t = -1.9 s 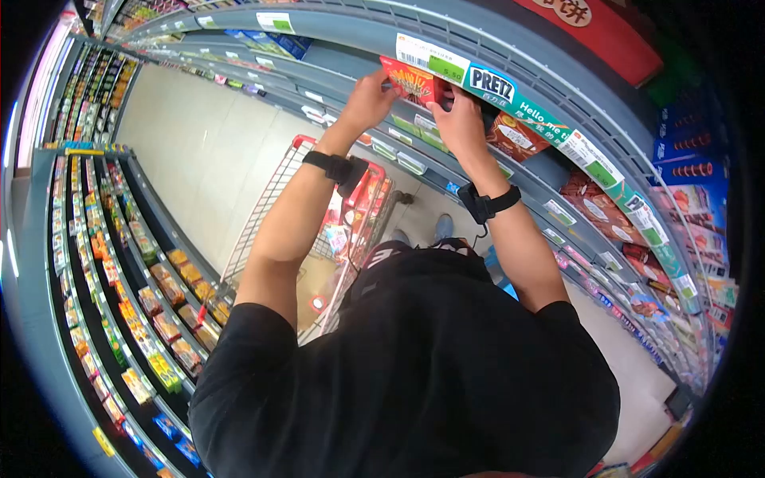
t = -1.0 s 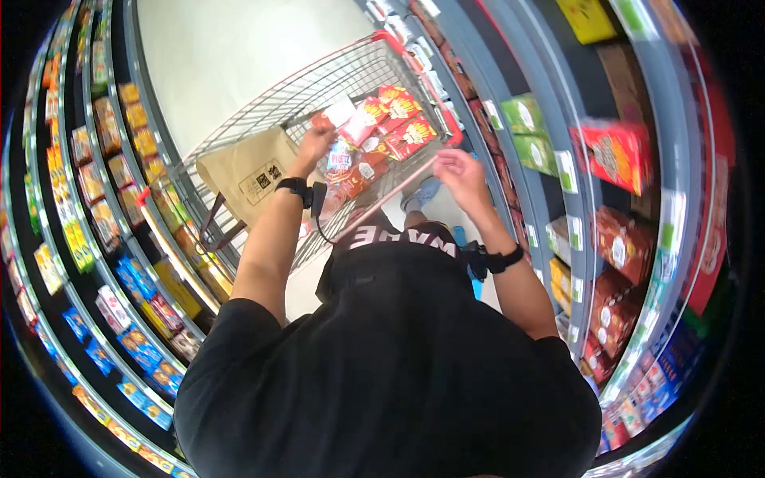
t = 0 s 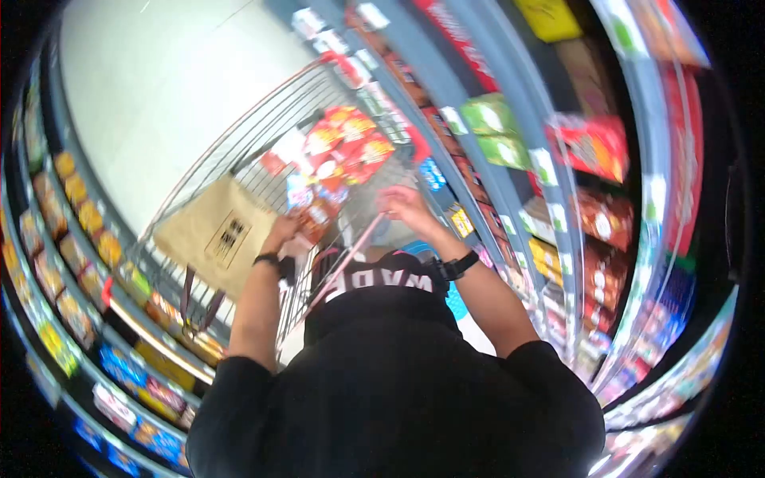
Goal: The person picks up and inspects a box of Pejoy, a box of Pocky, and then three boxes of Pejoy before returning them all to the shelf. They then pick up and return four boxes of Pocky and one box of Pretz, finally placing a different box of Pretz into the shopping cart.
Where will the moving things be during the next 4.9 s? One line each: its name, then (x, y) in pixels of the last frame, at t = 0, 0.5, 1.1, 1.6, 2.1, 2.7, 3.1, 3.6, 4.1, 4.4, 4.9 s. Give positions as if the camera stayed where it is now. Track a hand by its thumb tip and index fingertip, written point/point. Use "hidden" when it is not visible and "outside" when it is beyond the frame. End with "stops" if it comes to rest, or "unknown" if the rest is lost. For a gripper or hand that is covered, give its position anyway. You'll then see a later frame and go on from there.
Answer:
brown Pejoy box: (313, 220) (392, 261) (551, 307) (566, 325) (539, 325) (527, 331) (526, 331) (530, 331) (539, 318) (554, 300) (618, 246)
pair of brown Pejoy boxes: (604, 219) (604, 219) (592, 292) (556, 298) (542, 309) (530, 305) (527, 303) (526, 303) (532, 295) (542, 287) (590, 258)
left hand: (309, 217)/(299, 221) (353, 276)/(358, 246) (505, 310)/(512, 295) (541, 339)/(545, 314) (555, 292)/(553, 286) (537, 280)/(545, 281) (541, 282)/(548, 281) (542, 277)/(551, 278) (556, 273)/(552, 270) (575, 264)/(566, 261) (576, 261)/(603, 228)
right hand: (384, 202)/(380, 195) (599, 259)/(618, 264) (589, 292)/(608, 287) (565, 306)/(554, 293) (554, 315)/(541, 309) (555, 311)/(536, 305) (554, 311)/(523, 304) (555, 312)/(523, 310) (551, 313)/(524, 306) (561, 306)/(538, 284) (581, 283)/(605, 260)

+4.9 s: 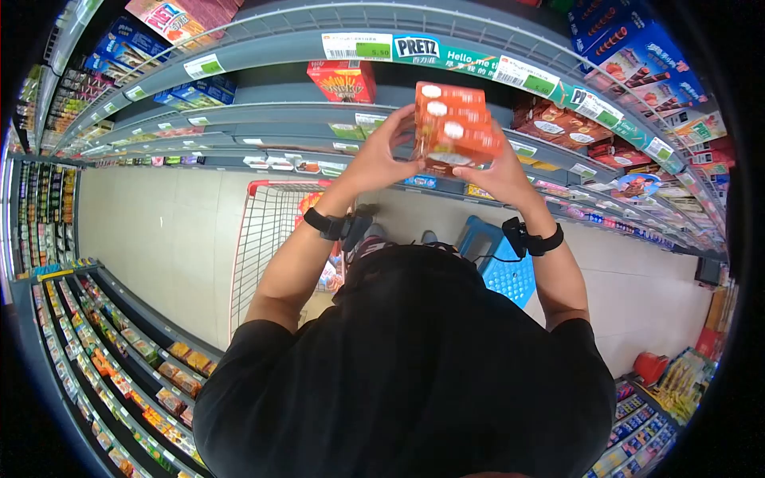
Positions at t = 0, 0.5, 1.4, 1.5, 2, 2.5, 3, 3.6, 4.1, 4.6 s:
brown Pejoy box: (451, 96) (454, 76) hidden hidden hidden hidden hidden hidden hidden hidden
pair of brown Pejoy boxes: (458, 135) (451, 88) (442, 89) stops
blue Pretz box: hidden (324, 270) (324, 270) (324, 270) (324, 270) (324, 270) (321, 272) (333, 273) (286, 264) (421, 296)
left hand: (422, 162)/(417, 107) (438, 103)/(430, 81) (412, 55)/(425, 67) (403, 62)/(414, 62) (310, 248)/(315, 245) (309, 281)/(317, 279) (316, 284)/(317, 284) (335, 284)/(333, 286) (290, 278)/(290, 277) (411, 339)/(413, 320)
right hand: (456, 171)/(470, 119) (452, 109)/(458, 83) (484, 76)/(456, 62) (491, 83)/(466, 64) (408, 195)/(401, 196) (323, 256)/(322, 258) (321, 260)/(322, 258) (318, 260)/(320, 257) (330, 268)/(330, 265) (441, 334)/(444, 306)

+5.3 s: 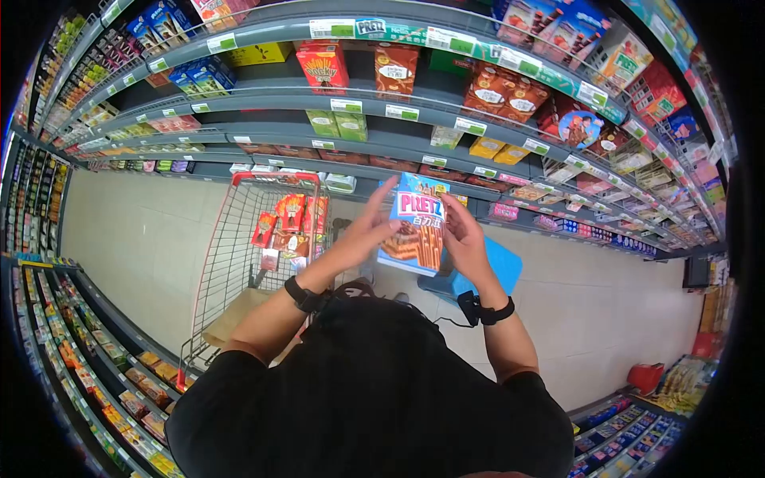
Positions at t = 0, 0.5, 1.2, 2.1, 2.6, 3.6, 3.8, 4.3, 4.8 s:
blue Pretz box: (416, 223) (369, 156) (361, 136) (364, 128) (360, 131) (369, 135) (371, 132) (379, 139) (425, 11)
left hand: (398, 220)/(402, 191) (312, 134)/(334, 128) (337, 122)/(342, 113) (333, 127)/(338, 90) (328, 131)/(332, 93) (337, 136)/(341, 98) (340, 128)/(347, 104) (343, 117)/(358, 118) (369, 28)/outside
right hand: (438, 231)/(440, 197) (369, 157)/(368, 131) (381, 125)/(381, 95) (378, 114)/(389, 83) (376, 121)/(386, 92) (384, 127)/(397, 99) (386, 126)/(394, 101) (396, 119)/(385, 118) (438, 34)/(445, 13)

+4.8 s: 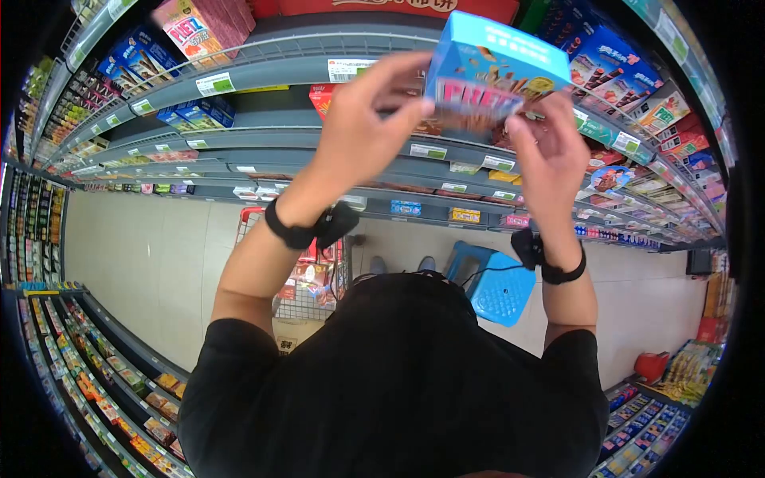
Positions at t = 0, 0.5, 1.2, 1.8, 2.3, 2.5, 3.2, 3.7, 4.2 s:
blue Pretz box: (490, 74) (512, 21) stops
red Pocky box: hidden hidden hidden hidden (326, 242) (326, 242) (300, 247) (313, 248) (295, 293)
left hand: (430, 107)/(426, 55) (477, 25)/outside (483, 44)/(482, 8) (403, 156)/(404, 138) (337, 287)/(338, 280) (322, 297)/(322, 292) (317, 284)/(322, 283) (315, 295)/(318, 292) (266, 292)/(283, 281)
right hand: (513, 120)/(524, 92) (528, 59)/(545, 22) (532, 69)/(549, 32) (513, 172)/(508, 155) (383, 258)/(373, 256) (350, 273)/(344, 273) (295, 268)/(294, 247) (305, 260)/(286, 256) (282, 306)/(256, 308)

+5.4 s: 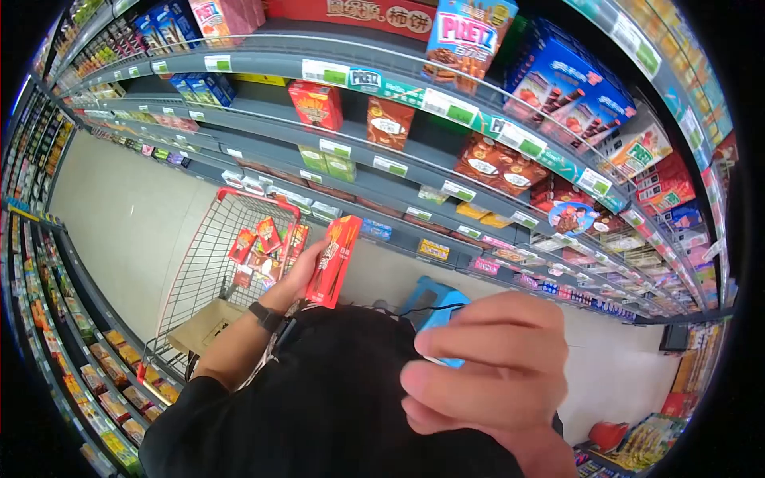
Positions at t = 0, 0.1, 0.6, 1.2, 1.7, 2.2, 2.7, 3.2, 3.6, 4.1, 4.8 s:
stack of red Pocky boxes: (316, 104) (316, 104) (316, 104) (319, 104) (304, 189) (381, 277) (404, 292) stops
red Pocky box: (333, 261) (326, 255) (324, 203) (361, 223) (347, 218) (395, 251) (417, 269) (415, 268) (418, 269) (418, 268) (413, 264)
left hand: (326, 237)/(343, 249) (319, 229)/(336, 241) (302, 197)/(309, 171) (309, 114)/(310, 95) (308, 184)/(311, 156) (384, 217)/(386, 206) (406, 238)/(413, 240) (404, 238)/(411, 241) (408, 238)/(413, 243) (407, 238)/(413, 244) (401, 234)/(406, 238)
right hand: (389, 392)/(409, 380) (371, 396)/(378, 391) (323, 212)/(332, 190) (349, 227)/(358, 214) (348, 211)/(355, 189) (404, 243)/(387, 242) (432, 263)/(411, 266) (429, 263)/(409, 265) (433, 264)/(413, 266) (435, 265)/(413, 267) (428, 258)/(408, 262)

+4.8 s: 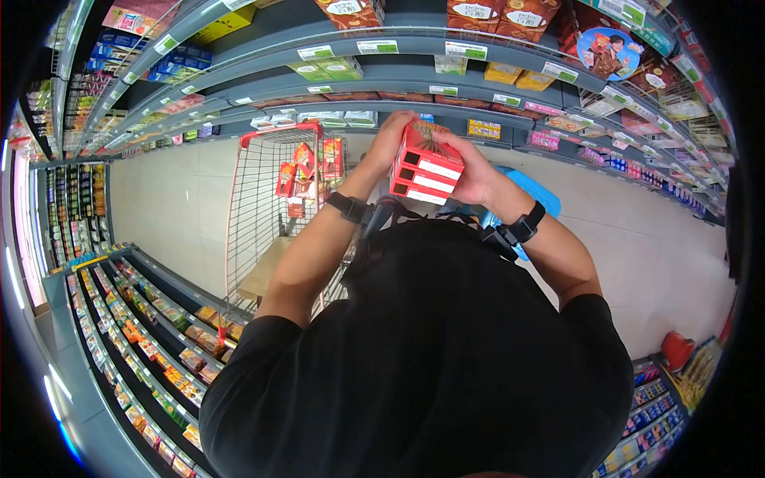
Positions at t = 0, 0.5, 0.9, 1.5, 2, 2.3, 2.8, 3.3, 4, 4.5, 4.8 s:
stack of red Pocky boxes: (424, 174) (382, 164) (336, 145) (290, 121) (278, 120) (280, 119) (231, 36) (235, 26) (259, 19) stops
red Pocky box: (432, 145) (388, 129) (344, 109) (301, 89) (287, 87) (289, 85) (251, 65) (249, 43) (267, 30) stops
left hand: (407, 113)/(417, 117) (359, 99)/(370, 100) (318, 89)/(331, 89) (282, 73)/(291, 69) (271, 72)/(279, 67) (273, 72)/(282, 67) (239, 78)/(239, 53) (244, 42)/(233, 19) (250, 57)/(236, 43) (296, 219)/(297, 215) (302, 224)/(306, 220)
right hand: (438, 132)/(418, 142) (388, 112)/(373, 124) (339, 95)/(332, 108) (292, 75)/(290, 86) (279, 73)/(281, 83) (281, 72)/(283, 86) (253, 71)/(257, 34) (256, 37)/(257, 3) (279, 34)/(286, 2) (286, 78)/(281, 51) (279, 168)/(278, 160)

